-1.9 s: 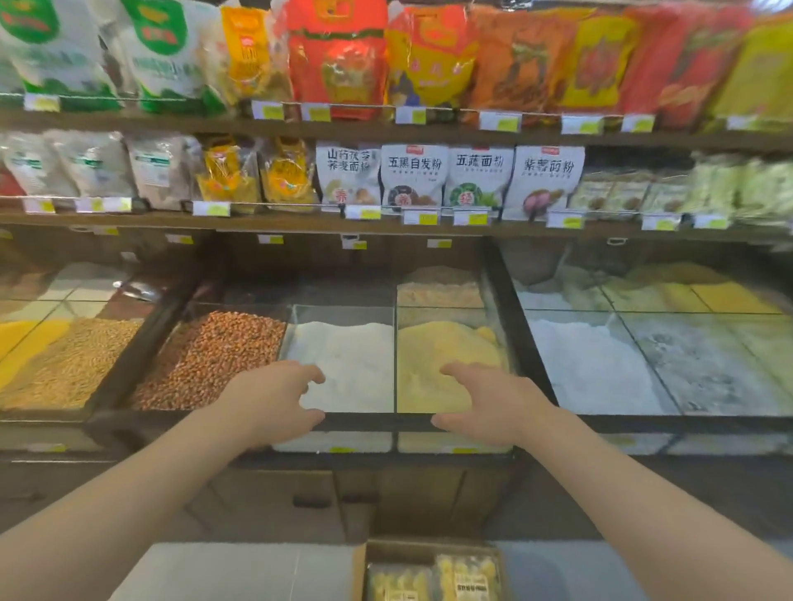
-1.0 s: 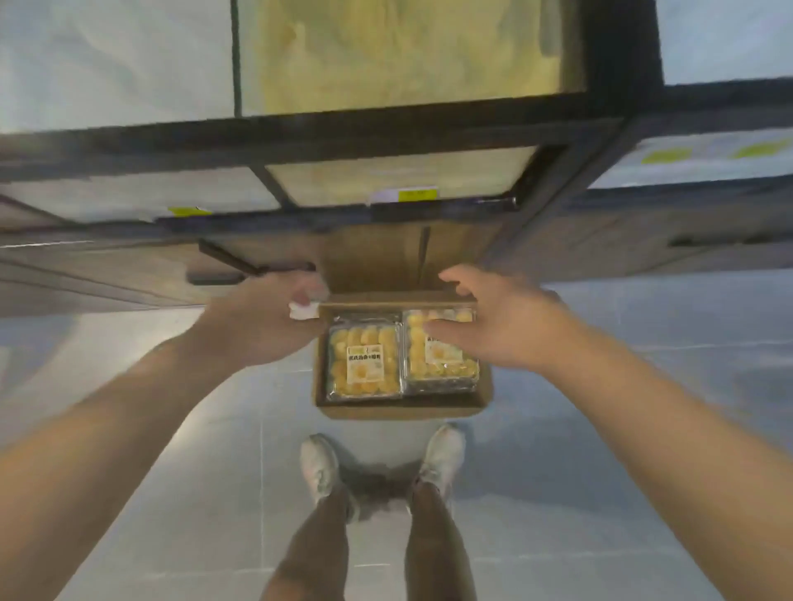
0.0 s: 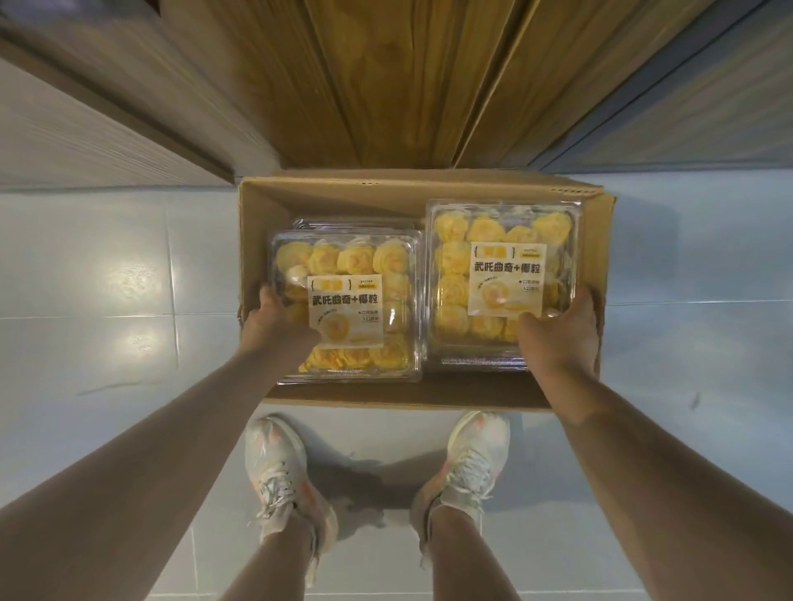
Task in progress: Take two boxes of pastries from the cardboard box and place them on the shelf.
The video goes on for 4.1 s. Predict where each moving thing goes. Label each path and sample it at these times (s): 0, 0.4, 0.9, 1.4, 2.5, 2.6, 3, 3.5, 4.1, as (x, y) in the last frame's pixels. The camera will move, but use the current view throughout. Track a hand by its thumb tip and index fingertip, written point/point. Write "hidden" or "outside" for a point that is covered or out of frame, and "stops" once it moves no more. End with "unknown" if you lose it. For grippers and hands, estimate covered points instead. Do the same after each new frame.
clear box of yellow coconut cookies: (346, 305) (333, 310) (330, 315) (298, 310) hidden hidden hidden hidden hidden
clear box of yellow coconut cookies: (502, 283) (493, 285) (495, 297) (531, 295) hidden hidden hidden hidden hidden
left hand: (321, 334)/(275, 293) (307, 345)/(258, 298) (290, 346)/(272, 265) (235, 346)/(210, 255) unknown
right hand: (532, 314)/(576, 284) (517, 294)/(563, 292) (534, 312)/(551, 274) (594, 317)/(609, 254) unknown

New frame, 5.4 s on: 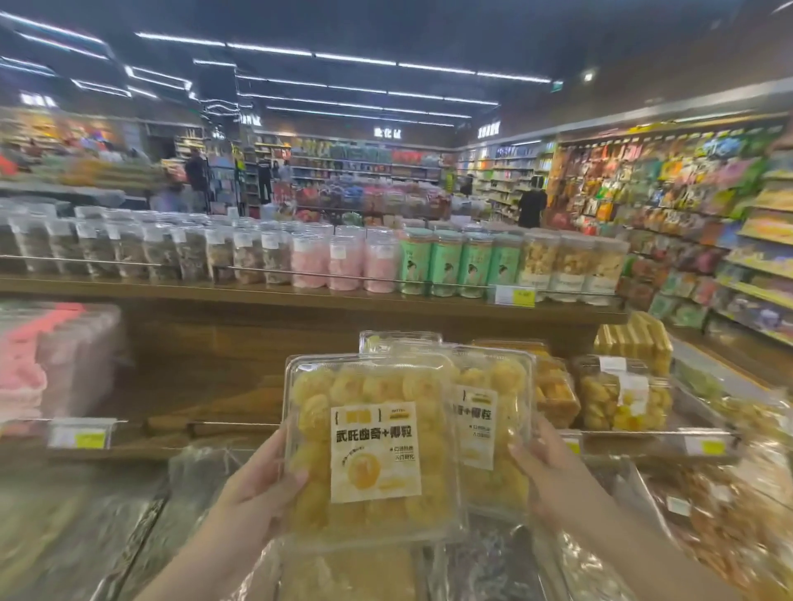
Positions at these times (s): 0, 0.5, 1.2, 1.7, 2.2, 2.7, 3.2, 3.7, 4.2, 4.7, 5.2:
clear box of yellow coconut cookies: (373, 449) (312, 403) hidden hidden hidden (357, 397) (412, 394) (417, 384) (410, 397) (409, 392) (404, 389)
clear box of yellow coconut cookies: (468, 429) (423, 387) hidden hidden hidden (423, 382) (412, 371) (400, 361) stops
left hand: (309, 481)/(311, 422) (255, 422)/(264, 382) unknown
right hand: (508, 447)/(514, 410) (451, 408)/(461, 375) unknown

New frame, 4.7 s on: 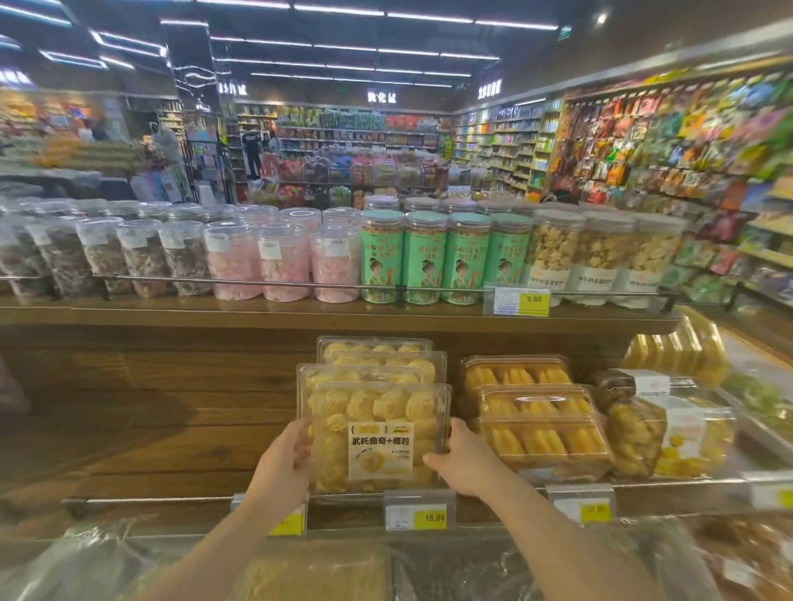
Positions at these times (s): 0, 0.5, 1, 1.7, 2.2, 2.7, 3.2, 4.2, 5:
left hand: (309, 458)/(316, 422) (285, 464)/(290, 416) (296, 520)/(300, 463) outside unknown
right hand: (425, 454)/(444, 420) (419, 466)/(432, 404) (451, 526)/(467, 450) outside unknown

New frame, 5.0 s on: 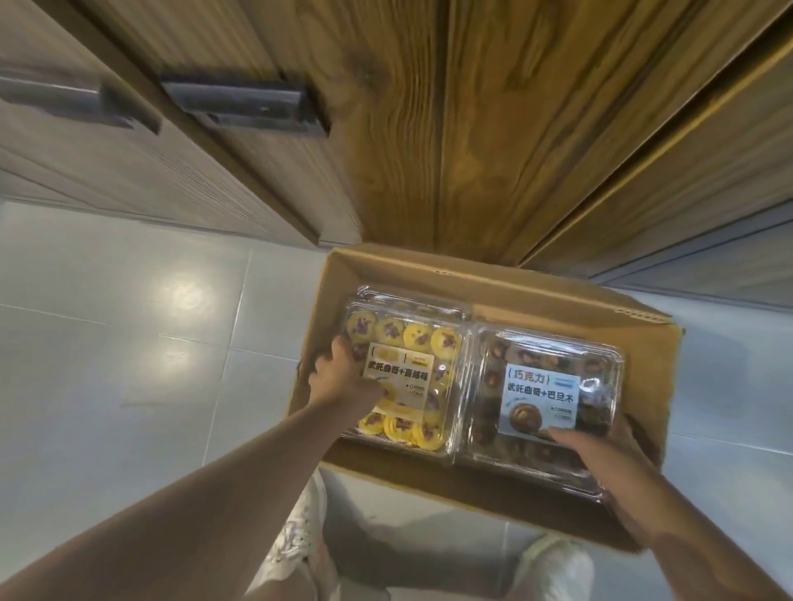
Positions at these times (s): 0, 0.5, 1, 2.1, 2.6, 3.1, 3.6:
clear box of chocolate almond cookies: (543, 406) (554, 410) (555, 423) hidden hidden hidden hidden
left hand: (376, 392)/(348, 342) (390, 400)/(367, 351) (395, 392)/(372, 351) unknown
right hand: (538, 433)/(586, 410) (585, 442)/(635, 392) (589, 456)/(613, 406) unknown

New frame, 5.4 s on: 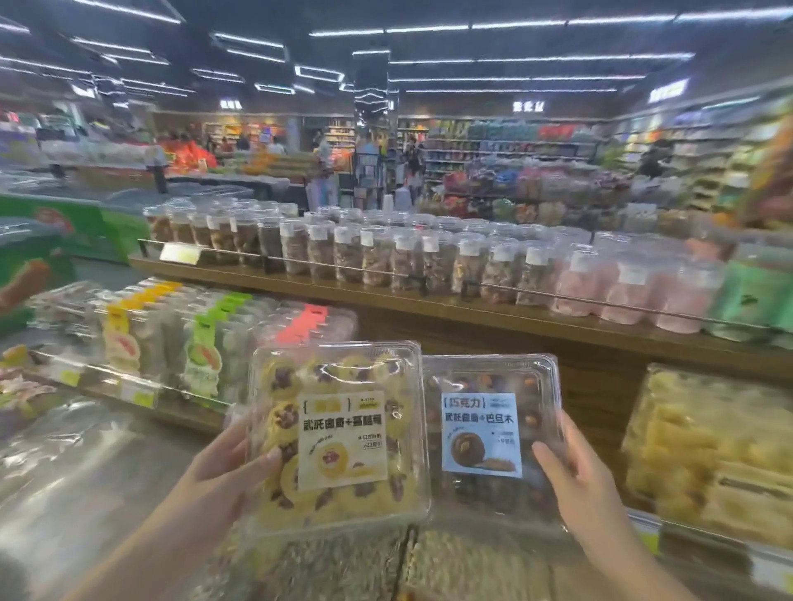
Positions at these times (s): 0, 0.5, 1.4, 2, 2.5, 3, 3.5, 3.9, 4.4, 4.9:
clear box of cranberry-topped yellow cookies: (337, 436) hidden hidden hidden (428, 394) (413, 367) (411, 367) (409, 383) (403, 408) (409, 371)
clear box of chocolate almond cookies: (488, 439) hidden hidden hidden (544, 388) stops

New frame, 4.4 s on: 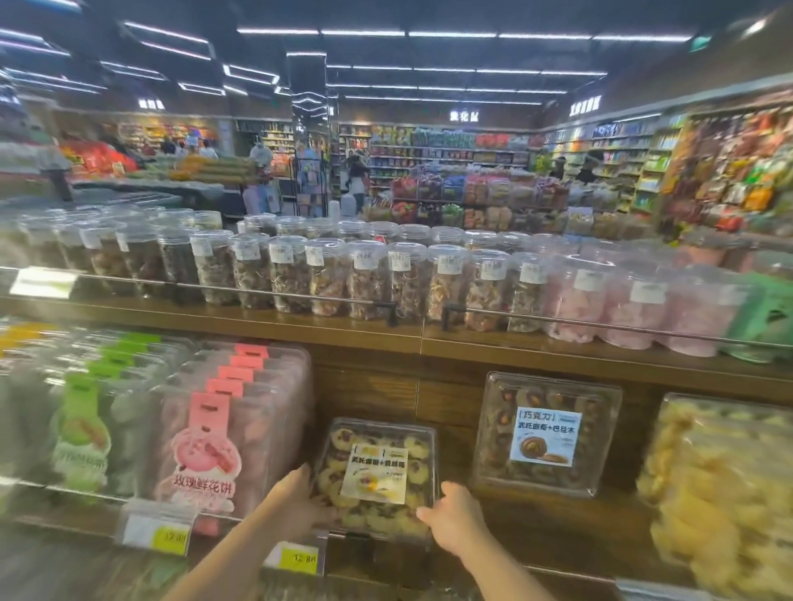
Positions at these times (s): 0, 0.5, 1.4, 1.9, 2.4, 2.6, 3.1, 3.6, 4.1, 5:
clear box of cranberry-topped yellow cookies: (375, 478) (379, 424) (385, 420) (390, 416) (391, 421) (390, 422) (389, 423) (382, 422) stops
left hand: (346, 526)/(317, 490) (335, 466)/(306, 408) (347, 460)/(305, 412) (349, 454)/(323, 407) (349, 466)/(322, 417) (349, 471)/(320, 419) (343, 472)/(309, 418) (348, 485)/(339, 444) outside/(453, 516) outside
right hand: (418, 507)/(430, 499) (435, 460)/(437, 441) (435, 455)/(440, 436) (439, 451)/(442, 433) (439, 455)/(446, 427) (437, 459)/(445, 428) (430, 465)/(448, 429) (458, 476)/(476, 414) outside/(645, 532) unknown

